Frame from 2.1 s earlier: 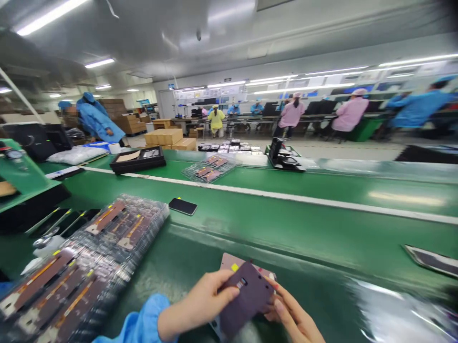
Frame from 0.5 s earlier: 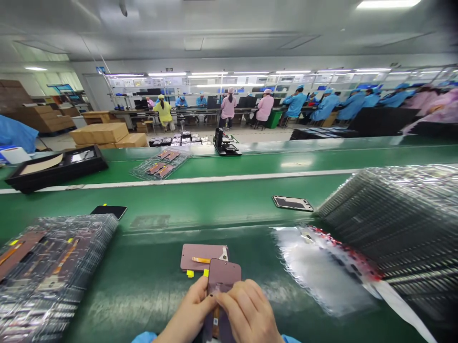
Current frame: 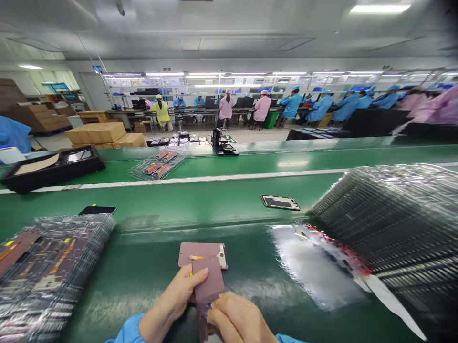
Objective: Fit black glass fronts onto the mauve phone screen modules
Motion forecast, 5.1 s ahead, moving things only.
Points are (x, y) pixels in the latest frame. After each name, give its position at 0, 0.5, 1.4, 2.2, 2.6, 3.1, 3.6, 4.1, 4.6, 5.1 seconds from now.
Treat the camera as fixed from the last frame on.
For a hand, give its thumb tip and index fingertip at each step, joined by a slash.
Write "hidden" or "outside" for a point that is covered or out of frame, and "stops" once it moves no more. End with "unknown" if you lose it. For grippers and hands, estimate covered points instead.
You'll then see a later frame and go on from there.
mauve-backed phone screen module: (210, 297) (204, 284) (235, 265) (267, 250) (270, 261) (254, 273) (227, 284) (220, 289) stops
black and silver phone frame: (281, 202) (281, 202) (281, 202) (250, 200) (219, 199) (216, 272) (208, 275) (200, 275) (197, 275) (196, 274)
left hand: (211, 269)/(213, 275) (204, 252)/(203, 256) (225, 232)/(226, 241) (237, 200)/(235, 194) (212, 194)/(207, 186) (186, 282)/(193, 242) (190, 302)/(198, 250) (207, 311)/(204, 253) stops

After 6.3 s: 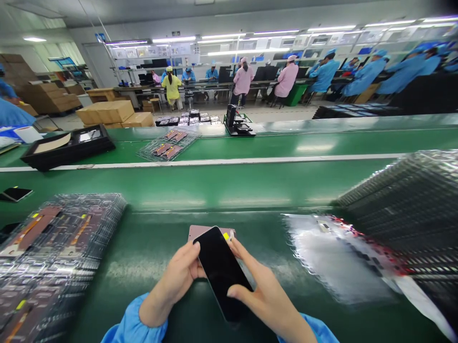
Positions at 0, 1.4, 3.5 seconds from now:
mauve-backed phone screen module: (223, 272) (221, 234) (134, 195)
black and silver phone frame: (222, 274) (221, 236) (134, 197)
left hand: (201, 246)/(213, 239) (217, 271)/(210, 286) (209, 282)/(216, 266)
right hand: (227, 286)/(227, 241) (238, 261)/(226, 245) (237, 263)/(226, 258)

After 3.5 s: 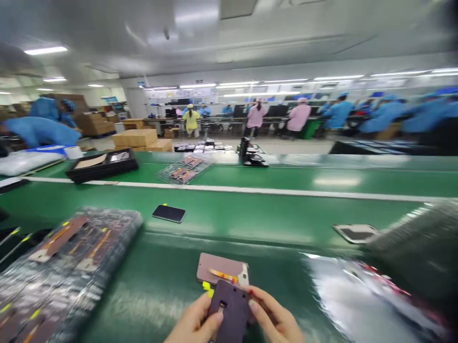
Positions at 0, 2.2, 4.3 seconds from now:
mauve-backed phone screen module: (229, 313) (231, 297) (299, 280)
left hand: (221, 315)/(228, 301) (235, 266)/(231, 276) unknown

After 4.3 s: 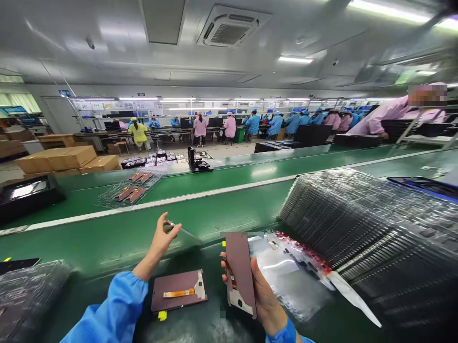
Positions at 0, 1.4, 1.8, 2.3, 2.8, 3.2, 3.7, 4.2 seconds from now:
mauve-backed phone screen module: (240, 273) (171, 336) (169, 336) (170, 335) (175, 331) (177, 334) (177, 320) (160, 309)
black and silver phone frame: hidden (161, 340) (159, 340) (159, 339) (160, 339) (163, 338) (175, 322) (159, 311)
right hand: (252, 256)/(230, 254) outside/(187, 317) outside/(186, 318) outside/(185, 319) outside/(184, 323) outside/(182, 328) outside/(193, 301) (203, 328)/(189, 331)

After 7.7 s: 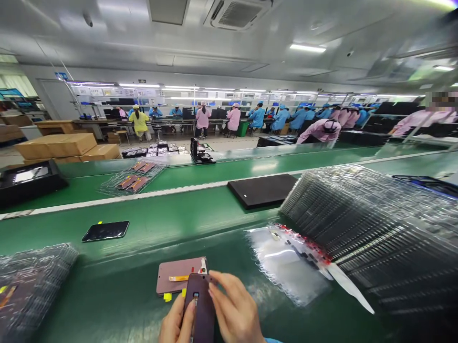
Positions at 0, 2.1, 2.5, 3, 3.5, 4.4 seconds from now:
mauve-backed phone screen module: (199, 308) (172, 282) (179, 273) (189, 290) (184, 288) (183, 275)
right hand: (216, 298)/(205, 292) (315, 249)/(312, 249) (280, 249)/(279, 242) (191, 307)/(191, 288) (193, 299)/(183, 275) (202, 249)/(200, 248)

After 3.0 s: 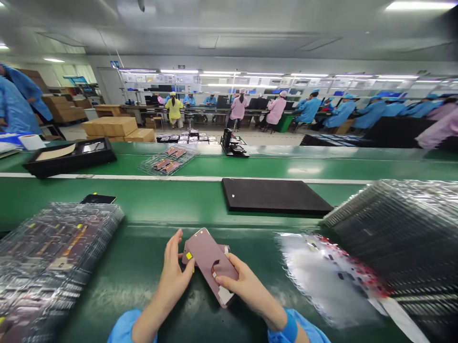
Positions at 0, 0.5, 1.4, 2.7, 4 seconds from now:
mauve-backed phone screen module: (212, 266) (207, 263) (205, 253) stops
left hand: (195, 257)/(184, 233) (188, 260)/(187, 255) unknown
right hand: (214, 280)/(214, 265) (215, 275)/(207, 252) (225, 235)/(223, 234) (223, 236)/(222, 237) (248, 246)/(244, 253)

